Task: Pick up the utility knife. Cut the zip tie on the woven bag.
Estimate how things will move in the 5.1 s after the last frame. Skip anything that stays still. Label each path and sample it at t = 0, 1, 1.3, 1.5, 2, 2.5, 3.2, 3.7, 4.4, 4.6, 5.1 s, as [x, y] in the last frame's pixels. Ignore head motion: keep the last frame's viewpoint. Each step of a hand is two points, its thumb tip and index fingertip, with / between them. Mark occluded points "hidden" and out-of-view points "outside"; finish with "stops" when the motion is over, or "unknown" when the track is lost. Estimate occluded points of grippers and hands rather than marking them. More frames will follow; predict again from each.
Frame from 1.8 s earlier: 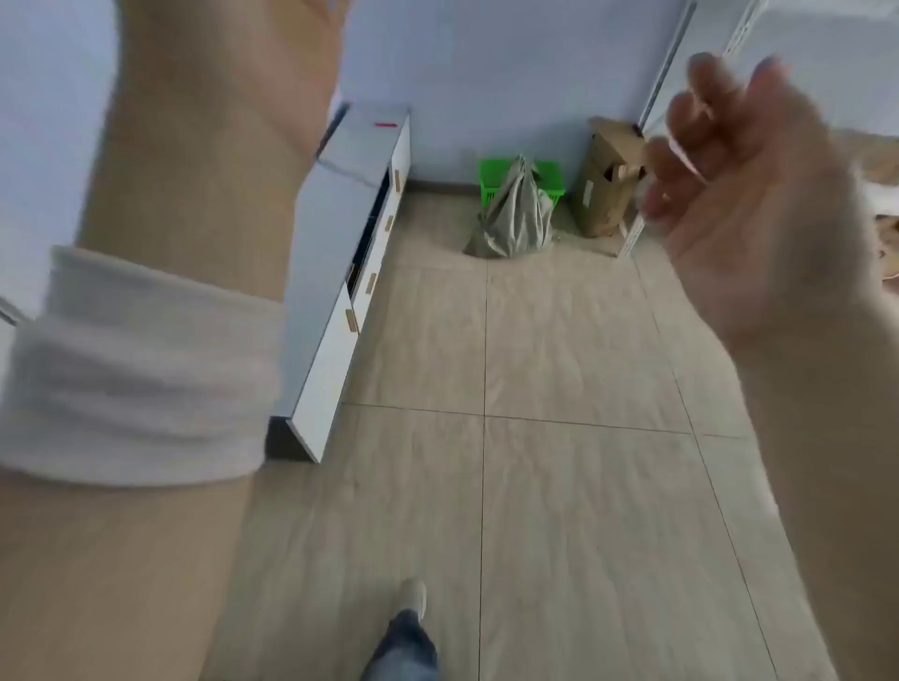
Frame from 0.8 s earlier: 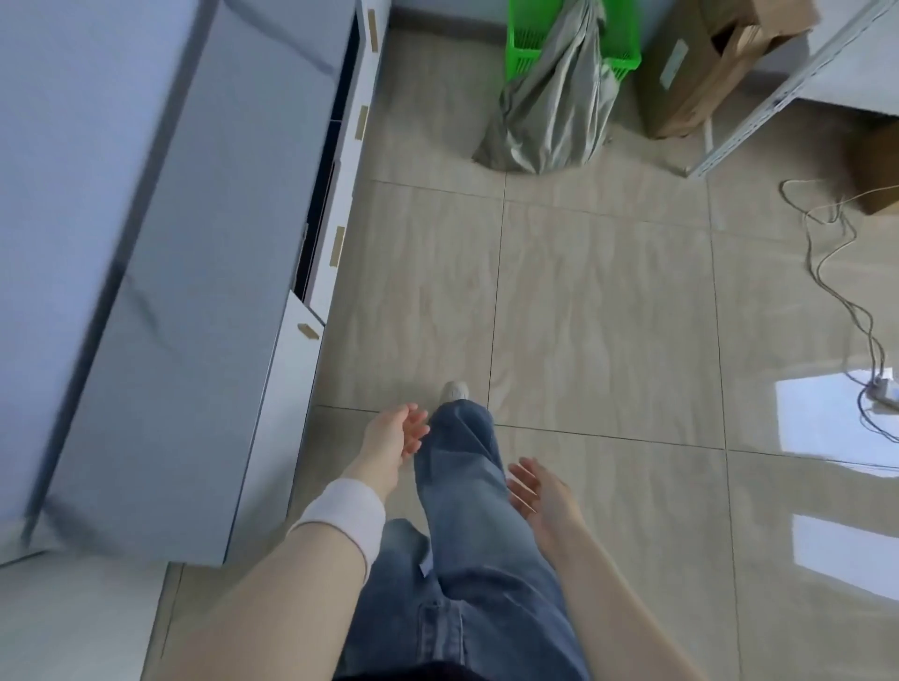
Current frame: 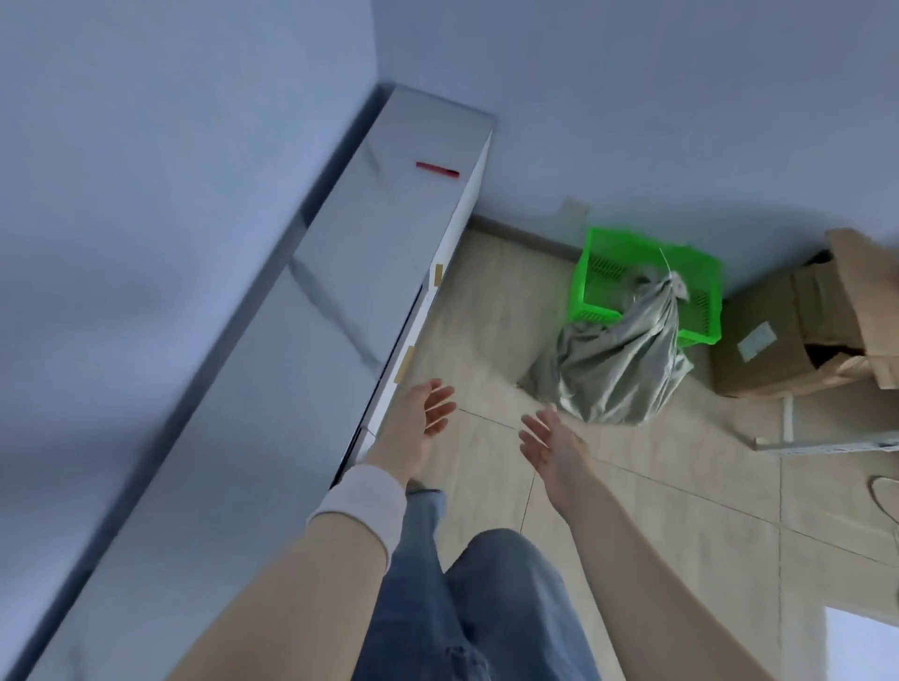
red utility knife: [438, 170] [438, 170] [438, 170] [439, 171] [443, 177] [511, 152] [711, 305] [718, 310] [701, 312] [711, 309] [709, 317]
gray-green woven bag: [618, 359] [618, 359] [618, 359] [618, 359] [618, 359] [618, 359] [618, 359] [618, 359] [624, 357] [631, 350] [641, 342]
white zip tie: [669, 270] [669, 270] [669, 270] [669, 270] [669, 270] [669, 270] [669, 270] [669, 270] [658, 285] [659, 287] [660, 297]
left hand: [433, 384]/[447, 384] [439, 114]/[446, 117] [425, 133]/[430, 132] [412, 155]/[417, 156] [406, 163]/[415, 165] [471, 134]/[483, 133] [659, 268]/[672, 272] [674, 269]/[673, 275] [673, 299]/[653, 306] [670, 304]/[664, 306] [676, 311]/[679, 316]
right hand: [543, 406]/[530, 413] [499, 100]/[500, 112] [460, 122]/[466, 129] [442, 156]/[448, 154] [446, 168]/[450, 169] [511, 154]/[518, 147] [714, 309]/[715, 305] [720, 309]/[718, 306] [704, 313]/[707, 309] [717, 313]/[719, 303] [720, 314]/[716, 320]

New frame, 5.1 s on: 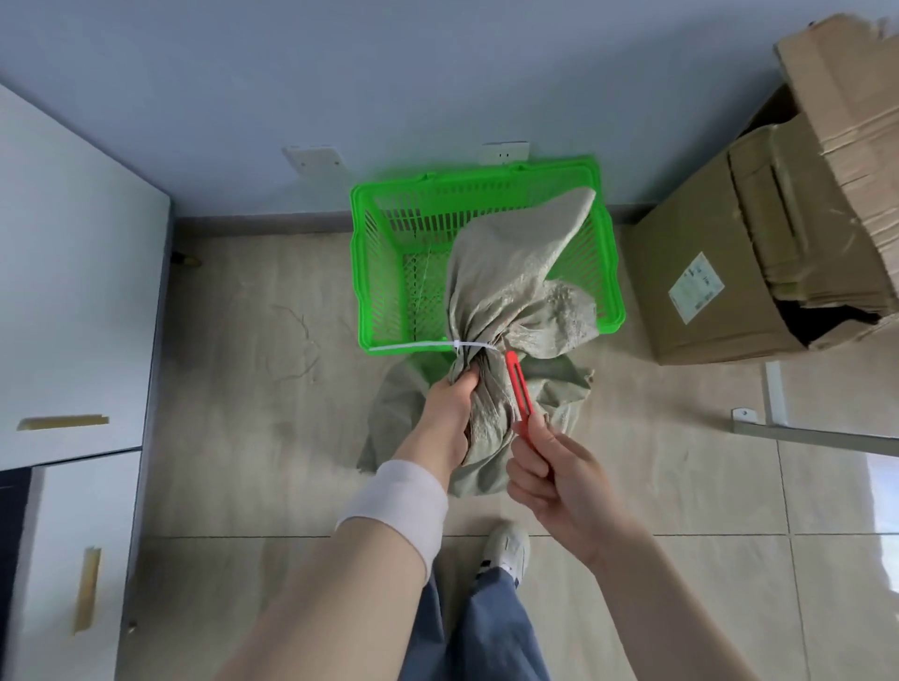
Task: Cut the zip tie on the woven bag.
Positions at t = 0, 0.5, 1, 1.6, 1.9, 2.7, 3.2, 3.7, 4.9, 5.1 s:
red utility knife: [523, 400] [509, 432] [506, 399] [509, 393] [512, 386] [493, 371] [499, 369] [503, 373] [519, 344] [523, 342]
gray-green woven bag: [492, 372] [492, 368] [493, 364] [502, 361] [497, 361] [485, 353] [488, 347] [488, 347] [502, 332] [505, 330]
white zip tie: [442, 344] [441, 345] [446, 345] [450, 338] [449, 327] [436, 351] [438, 353] [438, 347] [449, 321] [455, 330]
left hand: [478, 369]/[491, 372] [474, 374]/[486, 375] [481, 377]/[489, 376] [479, 373]/[505, 382] [474, 312]/[506, 360] [454, 331]/[474, 344] [461, 332]/[477, 344] [465, 330]/[484, 338] [475, 301]/[492, 316] [479, 309]/[501, 322]
right hand: [526, 416]/[517, 436] [512, 419]/[509, 454] [503, 393]/[508, 432] [509, 394]/[502, 435] [512, 386]/[512, 433] [496, 368]/[480, 396] [500, 367]/[484, 404] [508, 368]/[489, 407] [524, 341]/[502, 384] [528, 338]/[506, 381]

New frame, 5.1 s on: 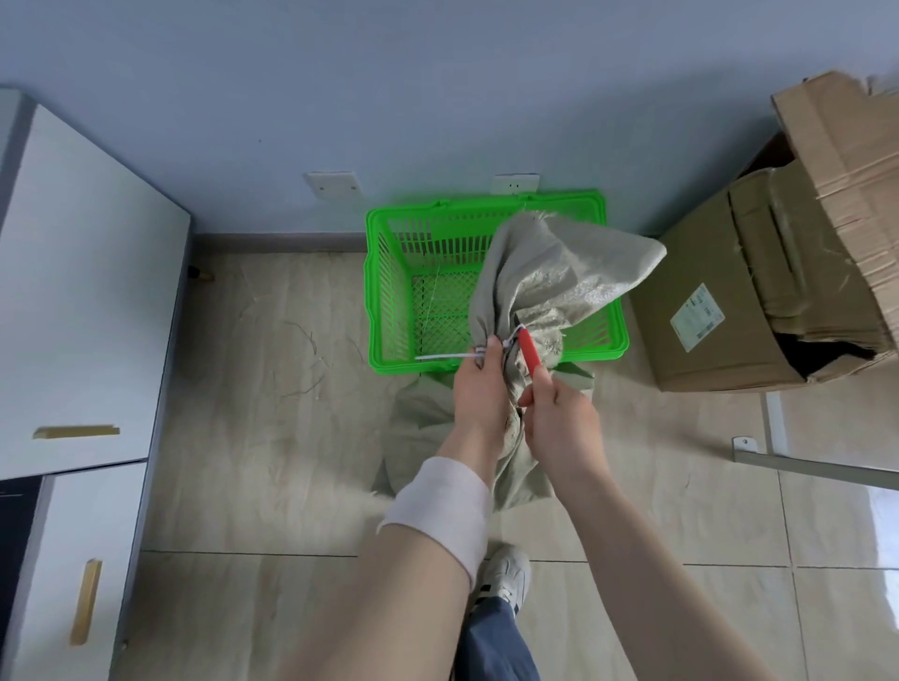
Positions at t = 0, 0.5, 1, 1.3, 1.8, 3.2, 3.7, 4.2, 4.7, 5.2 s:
red utility knife: [535, 368] [549, 325] [547, 348] [554, 347] [530, 372] [526, 376] [508, 373] [520, 382] stops
gray-green woven bag: [513, 354] [522, 338] [522, 342] [522, 336] [510, 345] [494, 360] [485, 360] [492, 354] stops
white zip tie: [468, 354] [479, 293] [479, 302] [483, 311] [461, 343] [446, 347] [437, 355] [437, 348] [447, 352] [442, 326]
left hand: [491, 334]/[512, 348] [496, 312]/[514, 323] [495, 278]/[546, 338] [532, 283]/[550, 325] [493, 318]/[515, 339] [475, 330]/[492, 353] [462, 342]/[477, 360] [459, 315]/[484, 332] [472, 323]/[473, 352] [461, 302]/[472, 332]
right hand: [539, 364]/[518, 405] [554, 320]/[530, 363] [550, 349]/[525, 391] [553, 347]/[532, 390] [538, 373]/[521, 414] [531, 377]/[515, 421] [511, 370]/[499, 421] [523, 382]/[510, 428] [521, 367]/[504, 416] [527, 375]/[512, 421]

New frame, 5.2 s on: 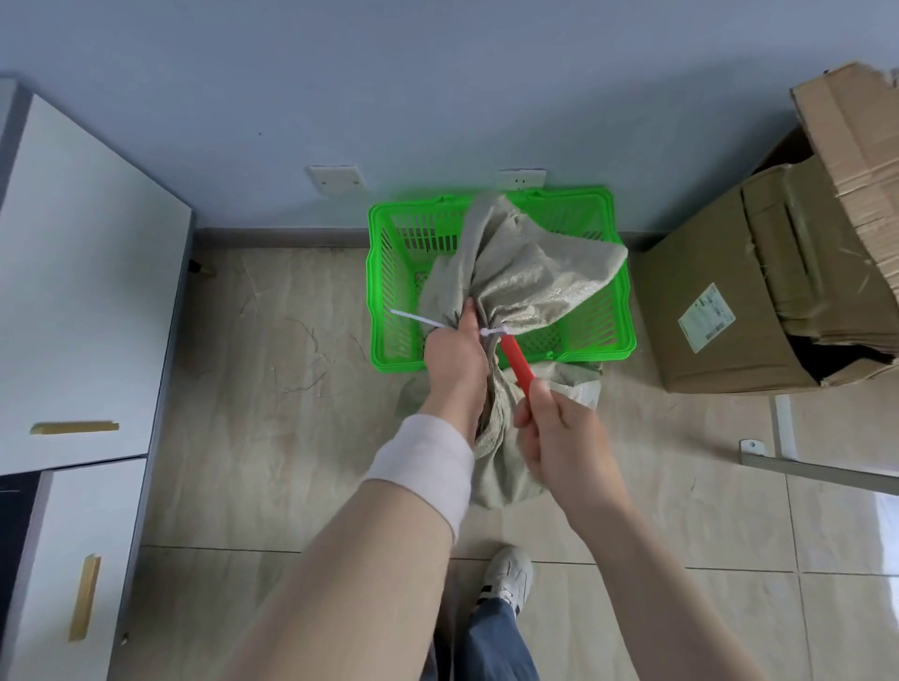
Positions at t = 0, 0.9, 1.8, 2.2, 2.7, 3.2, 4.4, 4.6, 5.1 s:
red utility knife: [527, 378] [529, 364] [523, 364] [514, 350] [515, 383] [514, 357] [640, 198] [546, 363] [512, 396]
gray-green woven bag: [499, 351] [509, 353] [502, 361] [498, 352] [496, 356] [495, 353] [499, 427] [483, 390] [491, 370]
white zip tie: [445, 326] [452, 340] [449, 348] [442, 342] [435, 337] [438, 328] [415, 411] [413, 374] [435, 360]
left hand: [465, 301]/[477, 332] [467, 309]/[483, 347] [467, 316]/[479, 355] [445, 325]/[449, 333] [452, 310]/[463, 347] [452, 302]/[468, 338] [423, 381]/[443, 414] [418, 345]/[447, 378] [437, 325]/[467, 359]
right hand: [532, 378]/[517, 426] [531, 365]/[512, 414] [528, 363]/[512, 408] [521, 343]/[502, 396] [520, 380]/[503, 436] [523, 352]/[508, 405] [643, 193]/[613, 246] [552, 362]/[540, 411] [520, 393]/[509, 444]

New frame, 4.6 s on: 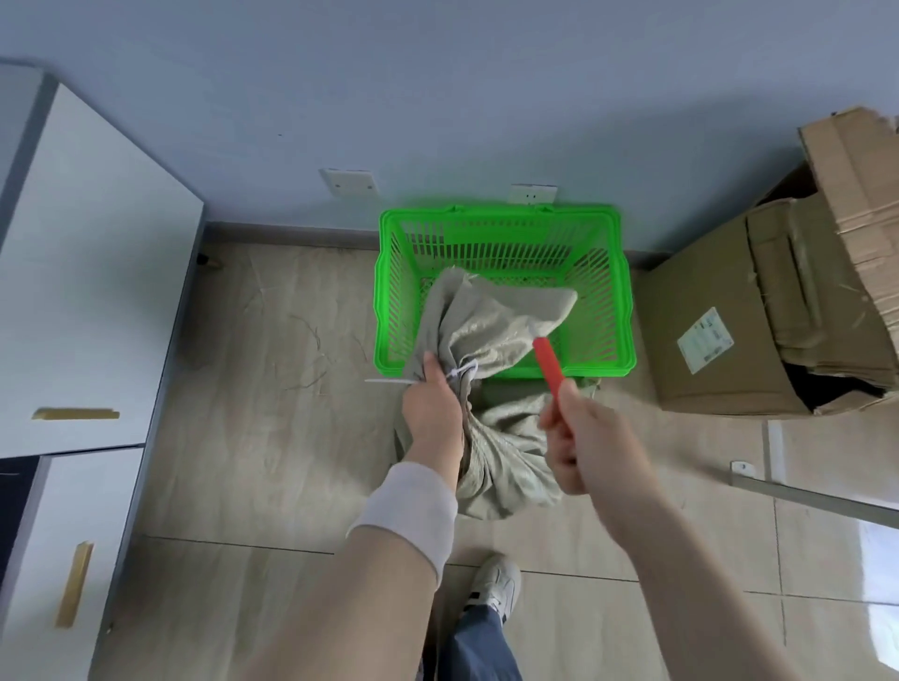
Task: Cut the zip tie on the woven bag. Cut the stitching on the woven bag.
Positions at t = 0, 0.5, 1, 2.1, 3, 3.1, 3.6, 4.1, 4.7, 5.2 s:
red utility knife: [555, 379] [519, 409] [530, 384] [633, 347] [712, 453] [746, 429] [615, 662] outside outside outside
gray-green woven bag: [487, 400] [497, 381] [510, 369] [510, 362] [518, 412] [530, 434] [468, 634] outside outside outside
white zip tie: [420, 381] [442, 368] [458, 364] [431, 427] hidden hidden hidden hidden hidden hidden
left hand: [428, 353]/[452, 386] [447, 334]/[474, 369] [471, 340]/[479, 364] [494, 427]/[445, 402] [465, 391]/[470, 375] [467, 430]/[473, 404] [267, 503]/[404, 481] outside/[398, 615] outside/[387, 574] [413, 608]/[411, 581]
right hand: [560, 379]/[547, 425] [527, 407]/[515, 456] [537, 375]/[513, 425] [572, 350]/[606, 383] [715, 442]/[660, 460] [721, 429]/[687, 448] [536, 664]/outside outside outside outside

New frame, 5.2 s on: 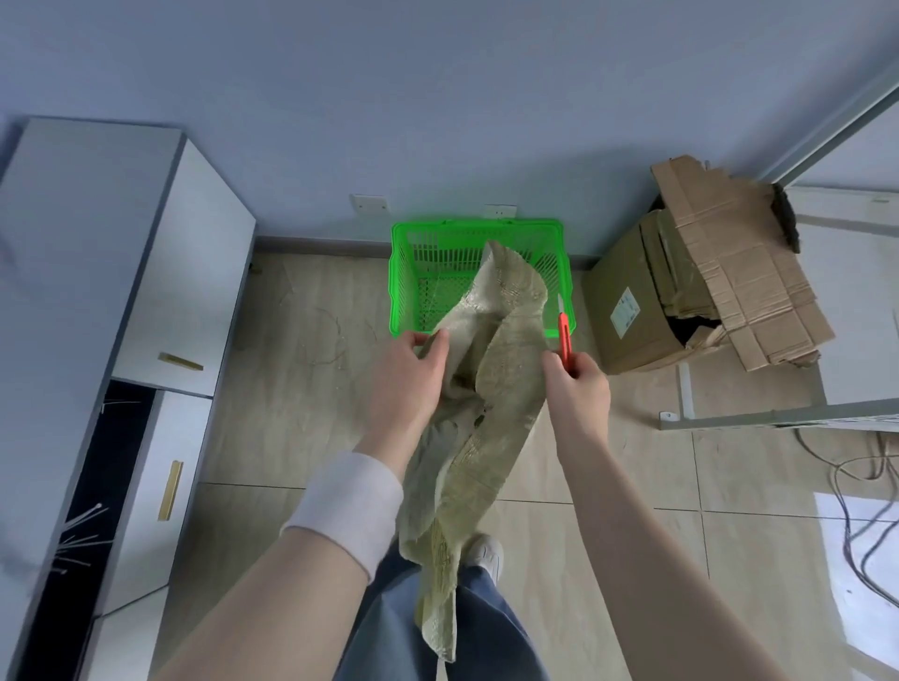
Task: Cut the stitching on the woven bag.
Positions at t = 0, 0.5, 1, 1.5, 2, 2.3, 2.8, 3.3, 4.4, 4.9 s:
red utility knife: [566, 344] [553, 303] [575, 304] [564, 314] [544, 332] [569, 299] [501, 392] [490, 387] [526, 334] [537, 321]
gray-green woven bag: [478, 421] [474, 407] [477, 415] [466, 435] [469, 436] [486, 431] [469, 434] [463, 437] [479, 415] [472, 401]
left hand: [443, 327]/[439, 340] [471, 274]/[445, 282] [469, 313]/[457, 305] [470, 320]/[458, 319] [481, 322]/[467, 321] [483, 315]/[472, 319] [477, 317]/[474, 333] [480, 319]/[480, 329] [486, 294]/[488, 292] [490, 271]/[529, 261]
right hand: [545, 354]/[546, 372] [533, 313]/[538, 333] [538, 307]/[544, 322] [537, 326]/[545, 332] [515, 339]/[529, 356] [522, 313]/[556, 319] [504, 391]/[495, 399] [494, 380]/[486, 391] [533, 333]/[518, 346] [545, 325]/[536, 335]

